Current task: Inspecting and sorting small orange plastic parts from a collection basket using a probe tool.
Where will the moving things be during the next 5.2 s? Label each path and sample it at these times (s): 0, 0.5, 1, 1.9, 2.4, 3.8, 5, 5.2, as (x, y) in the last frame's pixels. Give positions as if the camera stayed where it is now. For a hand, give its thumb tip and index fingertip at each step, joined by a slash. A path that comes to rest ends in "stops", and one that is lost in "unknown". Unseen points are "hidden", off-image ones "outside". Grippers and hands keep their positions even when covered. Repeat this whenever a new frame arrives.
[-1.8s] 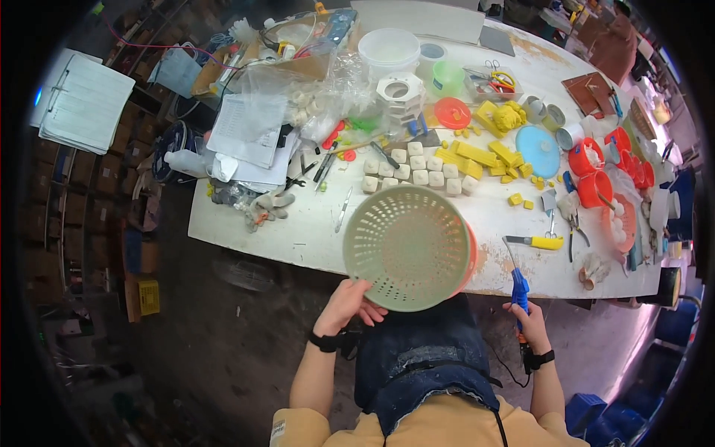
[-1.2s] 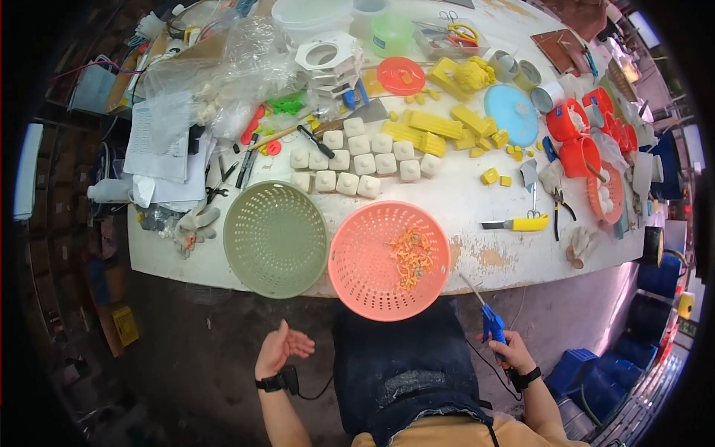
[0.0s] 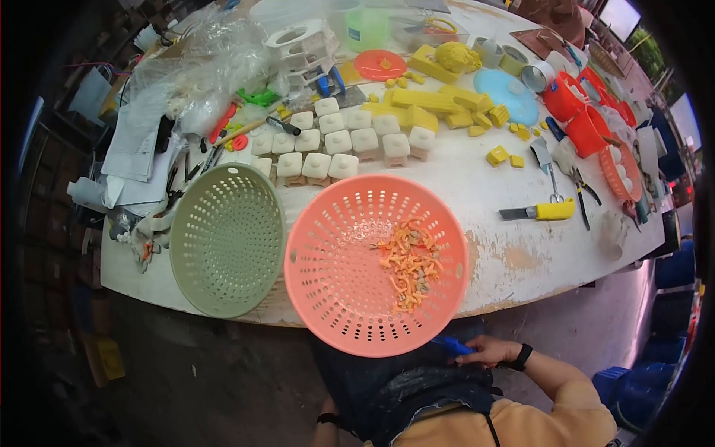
blue probe tool with metal nozzle: (452, 345) (448, 358) (417, 369) (447, 347) (414, 382) (409, 386) (418, 371) (415, 378)
small orange plastic part: hidden hidden hidden (341, 333) (330, 365) (322, 361) (233, 237) (233, 237)
left hand: (336, 385)/(343, 386) (327, 394)/(324, 388) (380, 310)/(393, 294) (338, 359)/(349, 331) (331, 370)/(331, 361) (329, 366)/(323, 357) (329, 287)/(322, 250) (382, 289)/(399, 249)
right hand: (458, 361)/(458, 363) (451, 376)/(459, 378) (423, 390)/(429, 381) (458, 371)/(459, 371) (430, 402)/(444, 391) (424, 404)/(437, 392) (431, 395)/(438, 388) (429, 399)/(435, 391)

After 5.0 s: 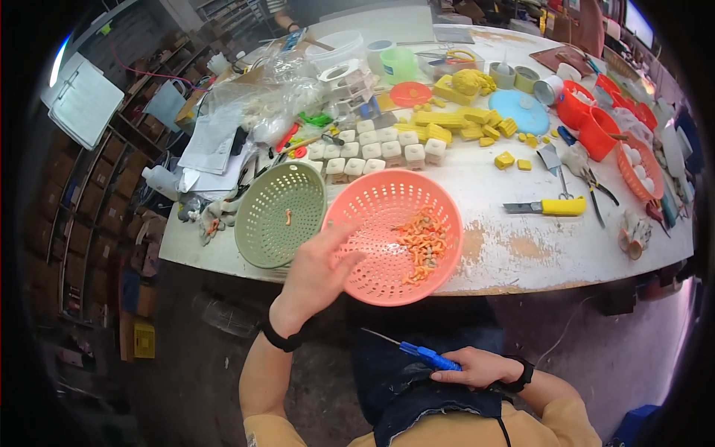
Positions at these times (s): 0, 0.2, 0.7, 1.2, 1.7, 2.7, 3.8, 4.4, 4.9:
blue probe tool with metal nozzle: (427, 355) (424, 362) (428, 362) (427, 363) (427, 365) (412, 372) (416, 361) (426, 357) (423, 359)
bunch of small orange plastic parts: hidden hidden hidden (389, 226) (385, 223) (346, 352) (329, 340) (301, 218) (302, 217)
left hand: (352, 251)/(350, 221) (398, 265)/(413, 231) (404, 265)/(410, 250) (396, 233)/(403, 222) (390, 228)/(399, 217) (346, 353)/(350, 343) (332, 341)/(335, 330) (294, 222)/(290, 200) (390, 267)/(402, 246)
right hand: (435, 379)/(445, 379) (433, 383)/(443, 382) (436, 383)/(447, 383) (436, 385)/(446, 383) (436, 386)/(446, 385) (424, 388)/(441, 382) (428, 383)/(443, 382) stops

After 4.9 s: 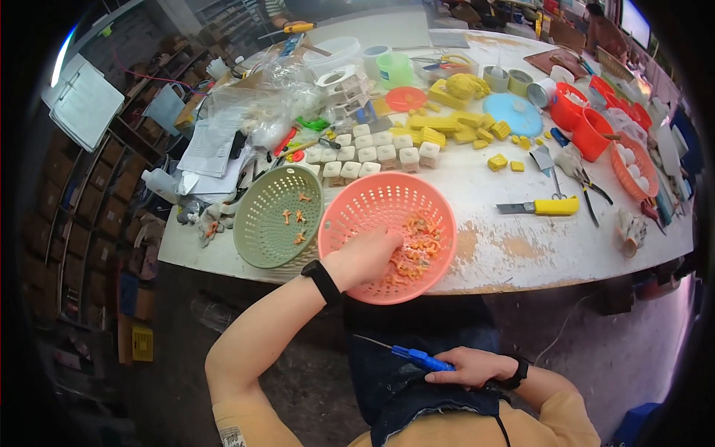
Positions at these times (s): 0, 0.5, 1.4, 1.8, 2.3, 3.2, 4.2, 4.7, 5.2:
blue probe tool with metal nozzle: (419, 356) (419, 360) (418, 363) (411, 358) (412, 366) (413, 349) (421, 352) (435, 348) (418, 363)
bunch of small orange plastic parts: hidden hidden (346, 348) (348, 348) (334, 343) (263, 240) (290, 228) stops
bunch of small orange plastic parts: hidden hidden hidden hidden hidden hidden hidden (329, 296) (350, 358)
left hand: (385, 266)/(396, 245) (386, 255)/(390, 245) (348, 345)/(353, 343) (346, 347)/(351, 346) (338, 339)/(344, 339) (268, 242)/(270, 231) (390, 272)/(390, 265) (331, 290)/(338, 285) (348, 352)/(352, 348)
right hand: (428, 380)/(438, 380) (429, 381)/(440, 381) (429, 383)/(445, 379) (421, 379)/(438, 376) (422, 383)/(440, 379) (424, 371)/(429, 378) (430, 373)/(442, 375) (443, 371)/(454, 374) (429, 381)/(446, 378)

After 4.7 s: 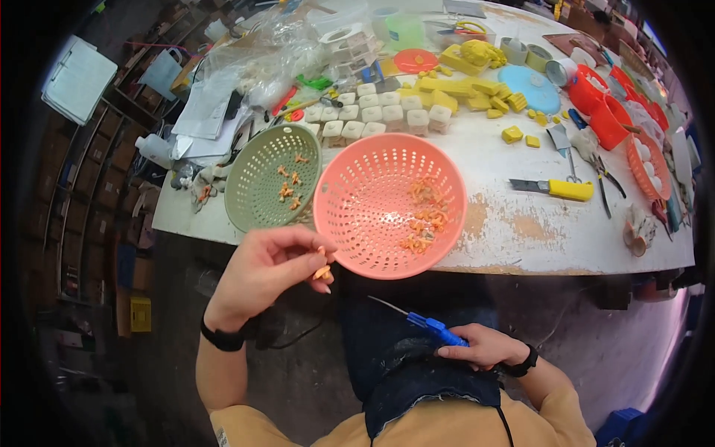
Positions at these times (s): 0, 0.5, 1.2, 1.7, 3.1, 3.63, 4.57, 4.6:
blue probe tool with metal nozzle: (433, 327) (415, 343) (414, 340) (417, 324) (375, 309) stops
bunch of small orange plastic parts: (322, 269) (342, 330) (339, 324) (343, 323) (377, 339) stops
left hand: (325, 262)/(332, 257) (343, 325)/(347, 320) (338, 316)/(343, 311) (341, 317)/(347, 311) (375, 340)/(376, 336) stops
right hand: (441, 354)/(451, 357) (425, 364)/(443, 361) (423, 363)/(440, 360) (425, 352)/(435, 353) (385, 340)/(392, 336) stops

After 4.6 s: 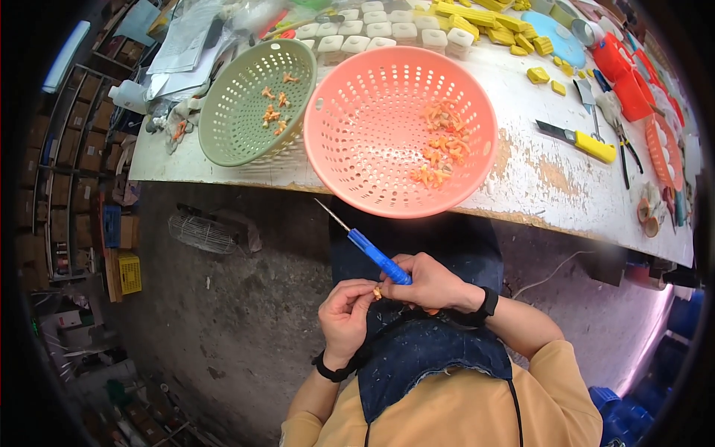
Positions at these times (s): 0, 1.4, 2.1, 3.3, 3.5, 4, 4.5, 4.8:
blue probe tool with metal nozzle: (377, 255) (403, 268) (404, 265) (406, 266) (407, 266) (443, 286) (427, 293) (427, 300)
bunch of small orange plastic parts: (378, 293) (255, 121) stops
bunch of small orange plastic parts: hidden hidden hidden (403, 144) (393, 143) (292, 242) (337, 285) (337, 285)
right hand: (385, 290)/(391, 287) (410, 300)/(424, 299) (412, 298)/(419, 294) (411, 297)/(420, 295) (412, 298)/(421, 295) (453, 316)/(459, 317) (442, 325)/(461, 321) (442, 326)/(460, 319)

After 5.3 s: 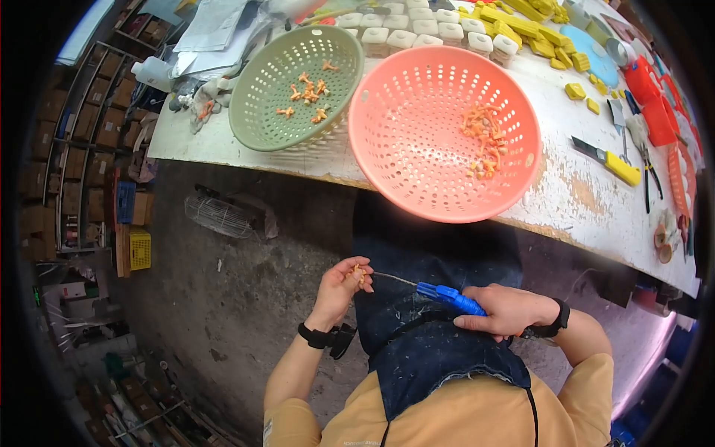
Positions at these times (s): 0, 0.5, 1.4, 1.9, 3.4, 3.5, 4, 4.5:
bunch of small orange plastic parts: hidden hidden hidden hidden hidden hidden (460, 110) (463, 126)
left hand: (361, 270)/(369, 261) (368, 276)/(373, 266) (355, 272)/(364, 264) (350, 273)/(362, 266) (475, 156)/(471, 119) (475, 158)/(470, 130) (480, 123)/(472, 129) (479, 114)/(482, 132)
right hand: (458, 327)/(472, 321) (456, 330)/(471, 322) (457, 328)/(472, 321) (456, 332)/(468, 324) (459, 317)/(464, 315) (458, 316)/(463, 316) (455, 319)/(461, 317) (452, 320)/(457, 317)

